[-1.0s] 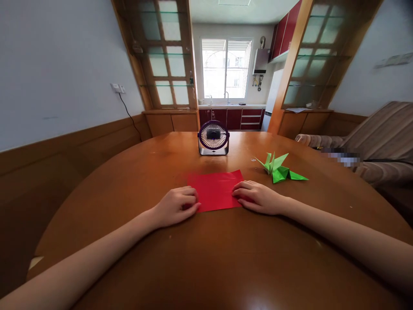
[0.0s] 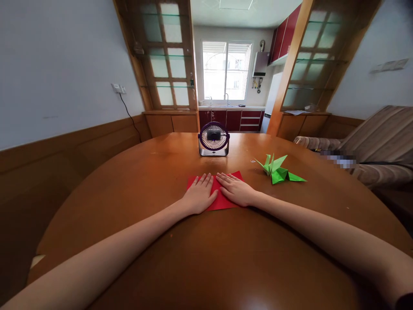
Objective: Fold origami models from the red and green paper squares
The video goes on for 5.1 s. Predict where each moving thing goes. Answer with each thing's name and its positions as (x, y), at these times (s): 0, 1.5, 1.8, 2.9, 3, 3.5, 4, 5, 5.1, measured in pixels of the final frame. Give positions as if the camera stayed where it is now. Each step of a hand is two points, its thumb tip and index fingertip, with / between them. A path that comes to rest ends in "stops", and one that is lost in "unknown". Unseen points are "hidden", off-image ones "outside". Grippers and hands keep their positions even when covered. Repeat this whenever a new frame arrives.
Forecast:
left hand: (218, 191)/(214, 178) (208, 199)/(199, 177) (223, 211)/(226, 194) (206, 202)/(210, 203) (208, 206)/(210, 209) (214, 211)/(214, 216) (220, 207)/(211, 210) (222, 205)/(226, 197) (222, 205)/(225, 197)
right hand: (219, 189)/(215, 178) (228, 191)/(232, 173) (227, 190)/(232, 170) (239, 204)/(227, 200) (241, 204)/(230, 202) (241, 191)/(246, 197) (233, 190)/(236, 189) (236, 191)/(225, 188) (235, 191)/(226, 188)

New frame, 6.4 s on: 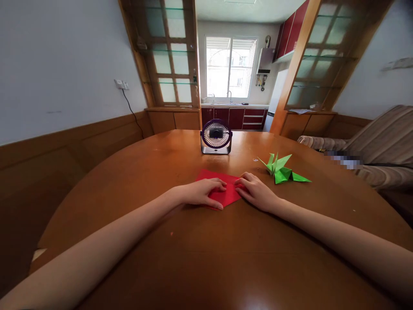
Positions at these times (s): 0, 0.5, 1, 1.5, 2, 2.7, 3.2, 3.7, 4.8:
left hand: (222, 209)/(228, 193) (222, 210)/(227, 191) (222, 210)/(228, 192) (222, 210)/(228, 193) (228, 209)/(227, 193) (227, 199)/(228, 185) (226, 189)/(228, 183) (227, 183)/(231, 179) (223, 203)/(227, 201)
right hand: (238, 189)/(235, 187) (236, 211)/(225, 208) (238, 212)/(225, 208) (252, 201)/(246, 200) (258, 194)/(258, 198) (258, 193)/(255, 196) (257, 193)/(255, 196) (258, 193)/(255, 197) (258, 197)/(256, 201)

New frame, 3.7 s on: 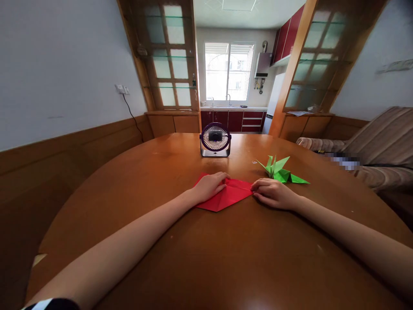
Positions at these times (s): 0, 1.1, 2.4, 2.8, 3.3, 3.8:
red origami paper: (221, 193) (220, 188) (222, 205) (221, 204) (222, 204) (220, 208)
left hand: (226, 185)/(230, 182) (222, 205)/(226, 204) (210, 197)/(215, 198) (215, 203)/(216, 196) (218, 203)/(218, 194) (215, 197)/(217, 195)
right hand: (256, 196)/(254, 199) (257, 199)/(255, 203) (231, 190)/(231, 180) (231, 188)/(235, 179) (232, 189)/(235, 184) (239, 199)/(232, 198)

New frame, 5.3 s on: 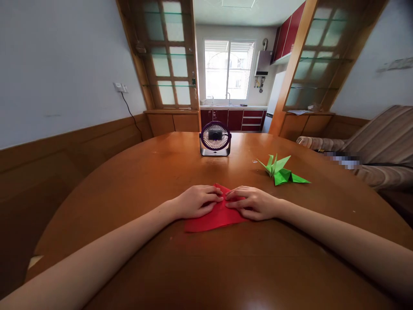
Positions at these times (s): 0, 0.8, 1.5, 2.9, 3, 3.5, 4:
left hand: (214, 205)/(224, 204) (215, 203)/(221, 201) (216, 204)/(222, 202) (226, 207)/(226, 189) (226, 207)/(226, 189) (227, 217)/(227, 189) (225, 231)/(229, 192)
right hand: (240, 211)/(226, 211) (241, 212)/(226, 210) (257, 215)/(246, 217) (255, 210)/(244, 208) (258, 212)/(249, 210) (253, 207)/(247, 207) (241, 209)/(235, 206)

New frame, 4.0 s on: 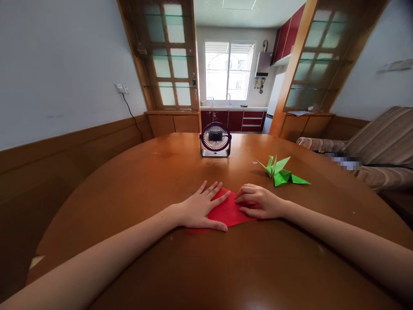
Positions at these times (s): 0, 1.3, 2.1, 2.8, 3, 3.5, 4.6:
red origami paper: (223, 211) (227, 195) (228, 198) (226, 197) (226, 195) (224, 196) (223, 197)
left hand: (225, 232)/(230, 193) (223, 207)/(228, 197) (228, 195)/(225, 180) (219, 220)/(226, 197) (218, 212)/(225, 197) (213, 200)/(216, 204) (210, 198)/(210, 190)
right hand: (241, 210)/(236, 207) (243, 213)/(233, 199) (243, 215)/(233, 200) (243, 213)/(233, 200) (244, 211)/(233, 199) (244, 198)/(237, 199) (240, 189)/(246, 193)

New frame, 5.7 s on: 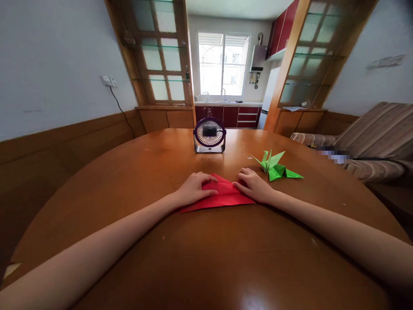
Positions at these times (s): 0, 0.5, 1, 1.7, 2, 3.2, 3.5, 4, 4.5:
left hand: (218, 192)/(218, 183) (217, 195)/(227, 193) (224, 211)/(231, 188) (212, 193)/(218, 189) (211, 199)/(219, 196) (214, 194)/(217, 181) (215, 196)/(217, 193) (218, 187)/(211, 193) (216, 191)/(223, 191)
right hand: (234, 183)/(239, 187) (233, 181)/(239, 184) (232, 179)/(237, 180) (235, 193)/(232, 188) (238, 195)/(232, 197) (234, 189)/(245, 189) (235, 189)/(243, 189) (233, 186)/(247, 187) (232, 186)/(243, 187)

